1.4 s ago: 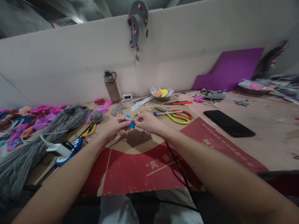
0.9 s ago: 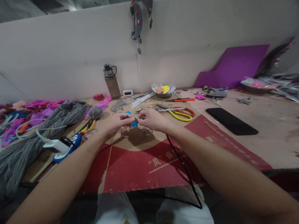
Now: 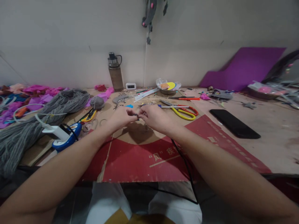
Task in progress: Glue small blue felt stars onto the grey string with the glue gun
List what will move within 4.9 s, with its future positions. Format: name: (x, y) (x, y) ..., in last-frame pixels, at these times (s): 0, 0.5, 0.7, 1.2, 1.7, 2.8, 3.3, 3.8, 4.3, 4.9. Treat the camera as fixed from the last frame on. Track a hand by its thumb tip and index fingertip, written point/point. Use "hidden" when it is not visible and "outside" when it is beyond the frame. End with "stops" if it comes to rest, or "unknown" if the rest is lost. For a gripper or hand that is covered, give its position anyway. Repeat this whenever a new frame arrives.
small blue felt star: (138, 118) (135, 113) (135, 113) (137, 113) (137, 112) (126, 101) (123, 102) stops
grey string: (144, 127) (144, 127) (144, 126) (145, 126) (145, 126) (139, 128) (137, 128) (139, 129) stops
blue hot glue gun: (159, 106) hidden hidden hidden hidden (149, 107) (151, 108) (150, 91) (147, 92) (141, 97)
left hand: (137, 118)/(136, 120) (138, 111)/(135, 112) (139, 111)/(136, 110) (139, 111)/(136, 111) (140, 109)/(137, 110) (124, 100)/(122, 99) (122, 100)/(121, 99) stops
right hand: (141, 115)/(140, 119) (141, 109)/(140, 111) (140, 109)/(140, 112) (140, 109)/(140, 112) (139, 108)/(141, 111) (147, 105)/(150, 110) (152, 114)/(154, 114) (145, 103)/(146, 94) (143, 103)/(142, 96) (139, 107)/(138, 99)

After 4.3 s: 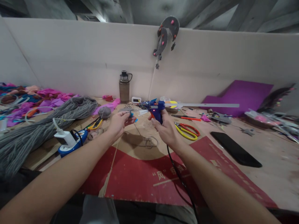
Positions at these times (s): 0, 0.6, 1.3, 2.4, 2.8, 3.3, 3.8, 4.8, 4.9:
small blue felt star: (131, 114) (131, 115) (132, 115) (132, 115) (133, 115) (135, 116) (140, 120) (145, 122) (145, 122)
blue hot glue gun: (156, 109) (149, 113) (149, 113) (149, 113) (156, 111) (158, 123) (163, 125) hidden hidden
left hand: (131, 113)/(130, 114) (131, 113)/(131, 114) (131, 113)/(131, 113) (132, 113)/(131, 114) (132, 114)/(130, 113) (135, 115)/(134, 114) (139, 119)/(141, 118) (148, 121)/(144, 120) (148, 121)/(145, 120)
right hand: (152, 118)/(151, 112) (148, 122)/(147, 114) (149, 122)/(147, 113) (150, 123)/(147, 115) (152, 120)/(152, 114) (158, 122)/(162, 123) (138, 126)/(145, 118) (147, 119)/(147, 120) (147, 119)/(147, 120)

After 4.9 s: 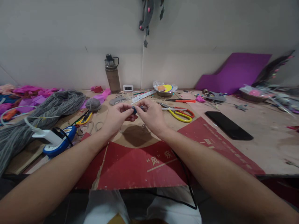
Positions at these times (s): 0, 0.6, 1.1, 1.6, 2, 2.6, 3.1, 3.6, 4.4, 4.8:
small blue felt star: (134, 111) (133, 113) (134, 113) (134, 113) (134, 110) (136, 111) (134, 111) (135, 112) (115, 99) (116, 97)
grey string: (142, 129) hidden hidden hidden hidden (144, 128) (143, 129) (143, 129) (121, 132) (129, 136)
left hand: (137, 109)/(133, 109) (134, 111)/(132, 112) (136, 111)/(133, 111) (136, 111)/(134, 112) (136, 110)/(133, 112) (139, 111)/(138, 112) (136, 109)/(134, 111) (135, 110)/(133, 112) (114, 99)/(111, 101) (114, 99)/(113, 100)
right hand: (136, 107)/(136, 108) (135, 111)/(134, 111) (137, 111)/(136, 112) (136, 111)/(135, 112) (136, 110)/(135, 114) (137, 109)/(138, 114) (137, 111)/(138, 113) (137, 109)/(139, 111) (124, 124)/(126, 131) (152, 117)/(153, 117)

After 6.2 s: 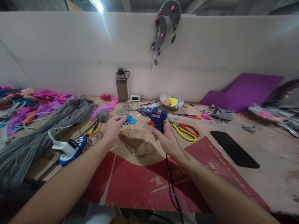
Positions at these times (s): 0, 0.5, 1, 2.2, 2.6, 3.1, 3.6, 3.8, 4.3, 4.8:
blue hot glue gun: (156, 118) (156, 118) (156, 119) (150, 123) (150, 122) (152, 122) stops
left hand: (127, 119)/(126, 120) (132, 125)/(131, 126) (131, 116)/(130, 119) (131, 117)/(131, 118) stops

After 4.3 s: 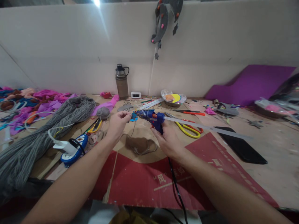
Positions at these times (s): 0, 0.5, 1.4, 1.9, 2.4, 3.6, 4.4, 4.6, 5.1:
small blue felt star: (134, 116) (134, 115) (139, 118) (145, 123) (148, 125) (149, 128) (148, 129) stops
grey string: (139, 151) (139, 151) (136, 146) (144, 151) (147, 151) stops
left hand: (132, 115)/(132, 117) (133, 115)/(132, 117) (136, 118)/(136, 119) (145, 122)/(142, 122) (147, 124)/(144, 124) (150, 126)/(150, 126) (150, 126)/(149, 128) (148, 122)/(149, 127) (148, 127)/(147, 129)
right hand: (152, 127)/(150, 120) (152, 127)/(151, 118) (149, 124)/(154, 121) (150, 123)/(151, 121) (151, 121)/(151, 123) (151, 124)/(151, 126) (151, 126)/(150, 127) stops

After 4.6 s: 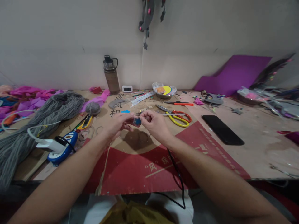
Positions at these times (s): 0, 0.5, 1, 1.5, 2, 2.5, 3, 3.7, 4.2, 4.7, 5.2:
small blue felt star: (138, 121) (137, 123) (138, 122) (138, 122) (132, 116) (123, 107) (121, 106) (122, 106) (124, 106) stops
grey string: (137, 142) (137, 142) (138, 142) (139, 141) (137, 140) (134, 141) stops
blue hot glue gun: hidden hidden hidden hidden (153, 114) (153, 114) (150, 116) (155, 103) (149, 110) stops
left hand: (137, 114)/(139, 120) (138, 120)/(137, 122) (139, 120)/(137, 122) (140, 122)/(138, 121) (133, 112)/(130, 114) (121, 105)/(119, 105) (119, 104)/(117, 104) (120, 105)/(118, 106) (122, 106)/(120, 107) stops
right hand: (141, 118)/(140, 120) (139, 120)/(139, 121) (140, 119)/(139, 120) (140, 119)/(140, 120) (138, 120)/(137, 119) (138, 120)/(140, 127) (155, 121)/(157, 119) (149, 111)/(147, 109) (145, 116)/(144, 110) stops

